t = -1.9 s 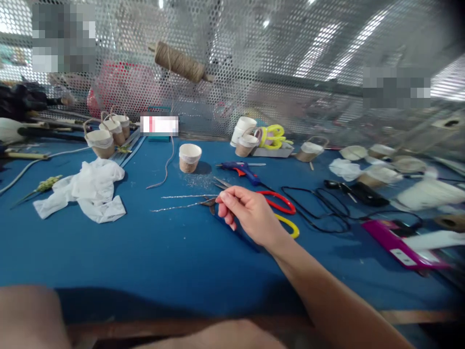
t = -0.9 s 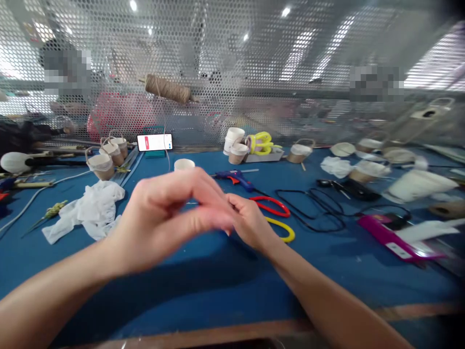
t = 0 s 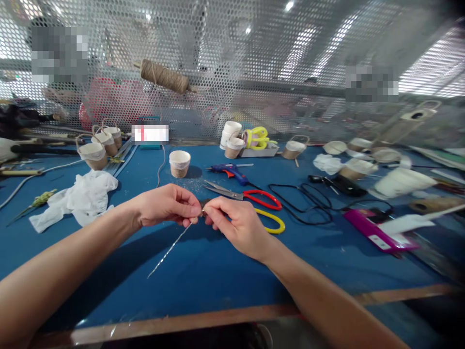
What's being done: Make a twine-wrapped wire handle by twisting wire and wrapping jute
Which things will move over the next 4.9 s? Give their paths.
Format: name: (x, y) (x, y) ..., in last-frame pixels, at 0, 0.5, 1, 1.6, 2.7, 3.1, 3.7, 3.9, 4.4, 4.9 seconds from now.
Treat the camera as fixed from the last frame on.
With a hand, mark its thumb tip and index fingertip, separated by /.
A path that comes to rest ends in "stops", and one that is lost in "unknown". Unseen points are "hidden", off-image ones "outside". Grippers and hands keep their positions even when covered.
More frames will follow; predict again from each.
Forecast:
thin silver wire: (185, 231) (189, 214) (203, 198) stops
left hand: (201, 211)/(197, 215) (202, 205)/(200, 201) (204, 196)/(199, 204) (208, 205)/(206, 206) (201, 207)/(200, 209) (203, 203)/(204, 209) (205, 206)/(206, 205) (209, 201)/(205, 204) (205, 193)/(203, 208) (199, 202)/(198, 207)
right hand: (206, 208)/(205, 217) (212, 193)/(213, 205) (215, 190)/(212, 201) (216, 191)/(217, 201) (217, 190)/(218, 202) (217, 193)/(217, 204) (216, 186)/(217, 197) (216, 187)/(218, 198) (220, 183)/(222, 194) (216, 186)/(219, 198)

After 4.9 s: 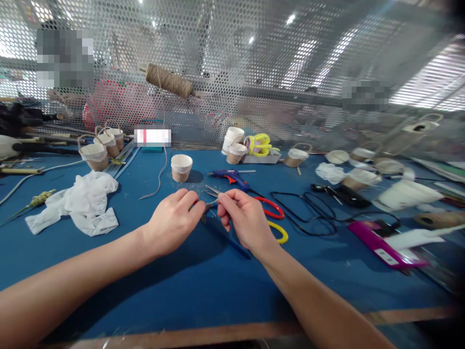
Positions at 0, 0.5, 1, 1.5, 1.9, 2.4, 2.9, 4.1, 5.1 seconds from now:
thin silver wire: (208, 206) (208, 214) (202, 213) (203, 217) (202, 217) (204, 212) (207, 212) (207, 206) (212, 201)
left hand: (200, 208)/(199, 213) (210, 212)/(207, 217) (205, 214)/(200, 218) (207, 218)/(200, 221) (206, 224)/(198, 230) (200, 214)/(203, 211) (203, 217)/(200, 216) (203, 213)/(202, 213) (210, 220)/(200, 224)
right hand: (219, 193)/(221, 205) (222, 193)/(224, 205) (211, 198)/(209, 204) (210, 199)/(207, 209) (207, 204)/(207, 214) (214, 196)/(211, 202) (209, 210)/(211, 213) (210, 199)/(213, 206) (222, 190)/(222, 200)

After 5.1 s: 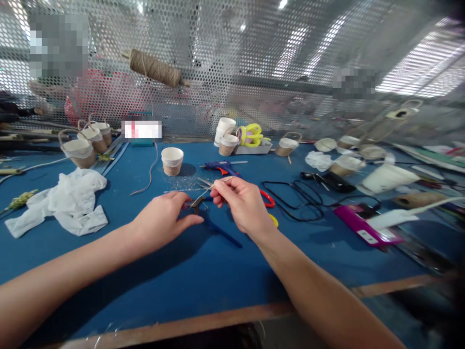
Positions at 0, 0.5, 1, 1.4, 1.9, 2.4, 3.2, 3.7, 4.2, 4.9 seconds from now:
thin silver wire: (203, 193) (202, 197) (199, 203) (204, 195) (202, 196) (197, 202) (196, 210) (196, 207) (196, 208) (198, 204)
left hand: (202, 212)/(192, 217) (195, 204)/(193, 207) (196, 208)/(194, 209) (203, 212)/(195, 211) (193, 201)/(193, 205) (197, 210)/(192, 209) (197, 223)/(188, 226) (198, 215)/(192, 218) (198, 214)/(190, 221) (197, 211)/(191, 207)
right hand: (213, 181)/(213, 191) (209, 188)/(209, 198) (207, 191)/(207, 201) (208, 185)/(209, 197) (210, 187)/(210, 197) (206, 190)/(206, 200) (200, 198)/(203, 208) (200, 194)/(202, 205) (199, 198)/(200, 210) (202, 193)/(204, 197)

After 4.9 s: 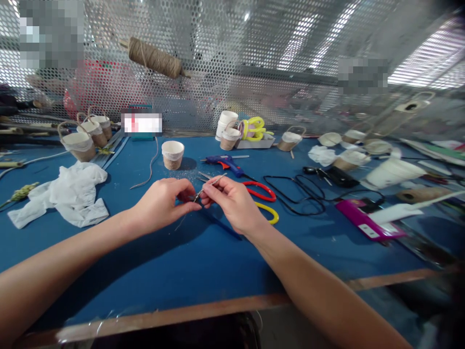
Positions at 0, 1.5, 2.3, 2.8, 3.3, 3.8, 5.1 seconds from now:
thin silver wire: (198, 197) (197, 199) (199, 201) (206, 192) (201, 195) (203, 191) (200, 195)
left hand: (197, 204)/(191, 200) (193, 204)/(188, 206) (199, 207)/(193, 209) (190, 201)/(190, 209) (197, 198)/(193, 200) (193, 198)/(193, 203) (193, 203)/(193, 208)

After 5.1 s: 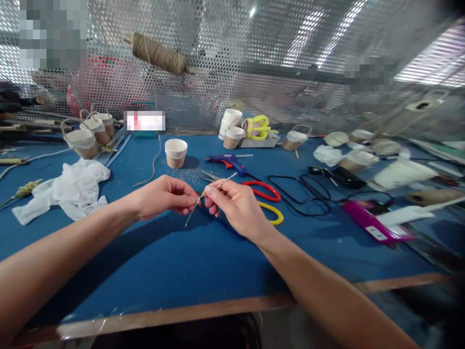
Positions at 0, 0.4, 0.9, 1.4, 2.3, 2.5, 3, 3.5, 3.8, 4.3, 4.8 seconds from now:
thin silver wire: (204, 194) (208, 191) (207, 191) (209, 188) (212, 186) (212, 187) (209, 190) (212, 184) stops
left hand: (197, 202)/(196, 207) (204, 203)/(194, 201) (195, 199)/(195, 205) (202, 203)/(195, 198) (202, 202)/(193, 194) (201, 200)/(192, 199) (200, 203)/(192, 207) (200, 198)/(193, 200) (194, 194)/(192, 202) (200, 198)/(194, 191) (193, 189)/(189, 196)
right hand: (205, 188)/(205, 198) (209, 182)/(212, 195) (207, 186)/(208, 196) (211, 180)/(213, 193) (214, 177)/(215, 189) (213, 178)/(214, 191) (211, 180)/(213, 193) (214, 176)/(215, 188) stops

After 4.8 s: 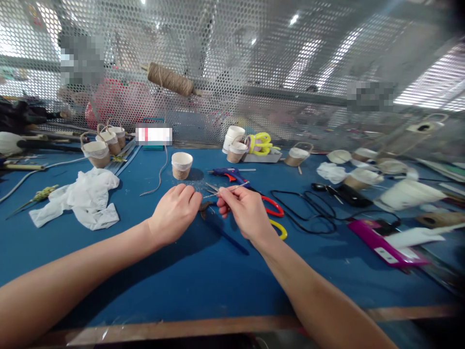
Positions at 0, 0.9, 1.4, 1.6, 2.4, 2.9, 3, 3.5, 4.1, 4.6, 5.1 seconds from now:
thin silver wire: (217, 195) (221, 193) (222, 193) (223, 194) (225, 195) (227, 195) (229, 194) (237, 193) stops
left hand: (197, 200)/(193, 207) (196, 204)/(195, 211) (199, 211)/(196, 216) (200, 209)/(197, 213) (199, 205)/(196, 210) (200, 207)/(197, 213) (202, 206)/(200, 213) (207, 208)/(204, 216) (201, 210)/(201, 214) (209, 216)/(203, 219) (202, 210)/(197, 215)
right hand: (219, 187)/(219, 197) (210, 192)/(211, 201) (211, 191)/(211, 203) (210, 193)/(210, 202) (211, 196)/(217, 197) (207, 199)/(215, 200) (208, 199)/(216, 200) (215, 200)/(220, 201) (211, 201)/(215, 204) (213, 202)/(220, 205) (215, 197)/(220, 201)

